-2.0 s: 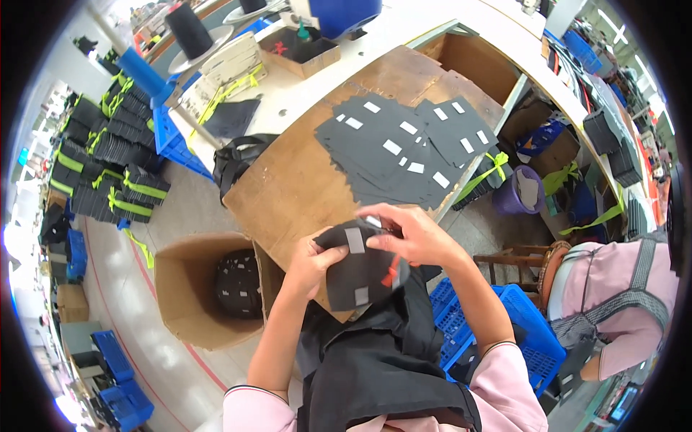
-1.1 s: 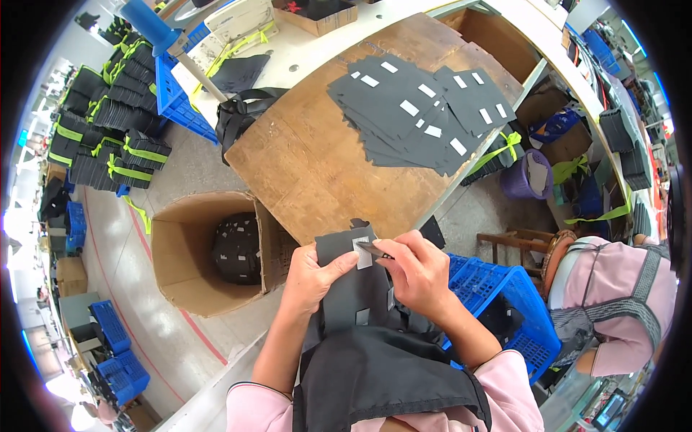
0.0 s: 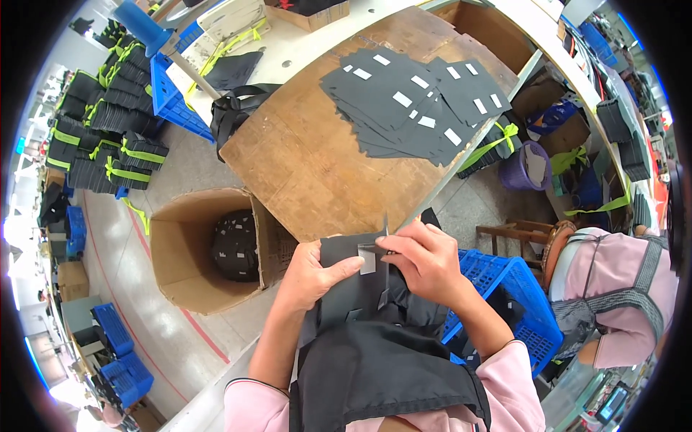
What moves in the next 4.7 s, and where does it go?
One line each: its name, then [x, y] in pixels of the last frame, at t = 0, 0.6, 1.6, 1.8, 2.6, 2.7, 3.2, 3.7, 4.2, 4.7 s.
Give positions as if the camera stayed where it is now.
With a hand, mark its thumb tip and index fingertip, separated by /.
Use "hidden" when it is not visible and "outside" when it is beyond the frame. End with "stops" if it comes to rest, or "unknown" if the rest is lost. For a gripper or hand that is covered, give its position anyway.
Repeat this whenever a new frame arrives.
dark grey fabric panel with four white tabs: [354, 279] [367, 273] [361, 271] [343, 238] [358, 269] [359, 270] [362, 273] [360, 274] [374, 274] [370, 270]
small thread snips: [381, 251] [402, 231] [382, 244] [412, 254] [409, 253] [393, 254] [389, 249] [399, 249] [403, 225] [395, 244]
left hand: [361, 260]/[361, 251] [357, 239]/[358, 227] [348, 227]/[352, 240] [307, 205]/[319, 212] [376, 252]/[373, 230] [378, 253]/[375, 231] [382, 258]/[377, 234] [378, 258]/[374, 238] [376, 247]/[373, 232] [370, 246]/[367, 225]
right hand: [391, 256]/[386, 241] [385, 241]/[401, 234] [389, 251]/[389, 237] [397, 269]/[400, 248] [398, 257]/[405, 236] [394, 257]/[398, 239] [396, 258]/[397, 240] [400, 256]/[403, 239] [382, 244]/[388, 232] [398, 254]/[400, 239]

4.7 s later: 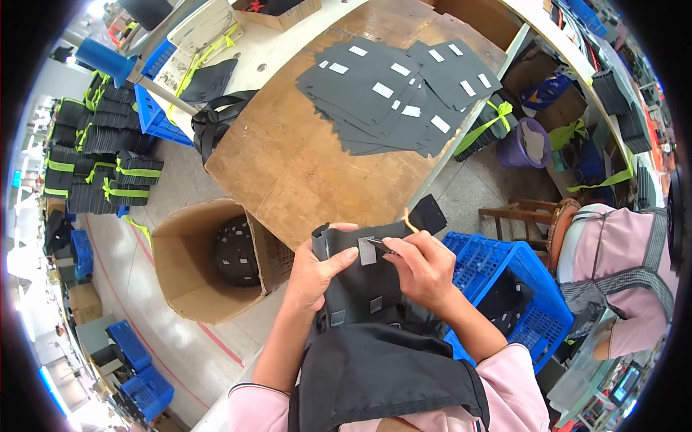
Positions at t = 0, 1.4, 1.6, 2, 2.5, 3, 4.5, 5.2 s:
dark grey fabric panel with four white tabs: [360, 276] [265, 155] stops
dark grey fabric panel with four white tabs: [370, 69] [369, 210] [360, 233] [354, 255] [361, 270] [366, 274] [347, 284] [348, 284]
small thread snips: [385, 247] [357, 269] [379, 212] [396, 225] [403, 216] [401, 246] [383, 256] [387, 257]
left hand: [358, 252]/[354, 230] [336, 196]/[336, 192] [344, 209]/[342, 196] [353, 228]/[353, 205] [374, 246]/[376, 237] [371, 251]/[372, 241] [358, 260]/[358, 251] [360, 260]/[362, 250]
right hand: [389, 257]/[389, 243] [366, 265]/[353, 256] [373, 228]/[377, 207] [389, 231]/[392, 207] [386, 236]/[392, 220] [396, 253]/[401, 235] [395, 266]/[391, 250] [399, 266]/[395, 252]

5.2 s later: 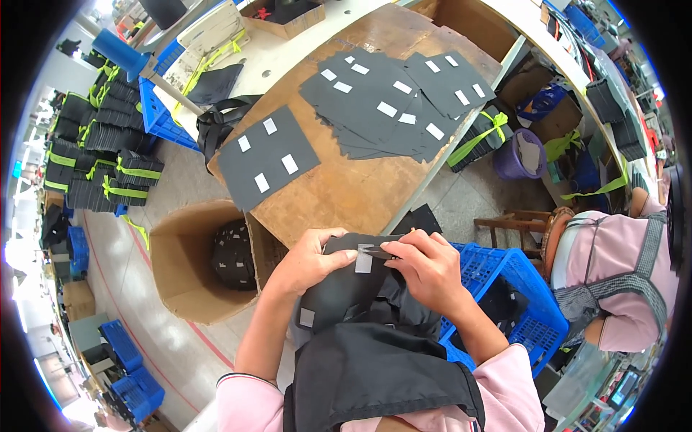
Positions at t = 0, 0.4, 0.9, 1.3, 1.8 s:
dark grey fabric panel with four white tabs: [344, 279] [345, 224] [361, 272] [350, 271] [368, 268]
small thread snips: [382, 253] [408, 262] [399, 245] [378, 255] [411, 243]
left hand: [356, 255]/[358, 247] [318, 213]/[317, 199] [372, 270]/[371, 242] [366, 263]/[362, 247] [359, 245]/[356, 230]
right hand: [393, 263]/[390, 247] [390, 262]/[382, 257] [379, 268]/[380, 255] [387, 265]/[390, 247] [392, 255]/[398, 249]

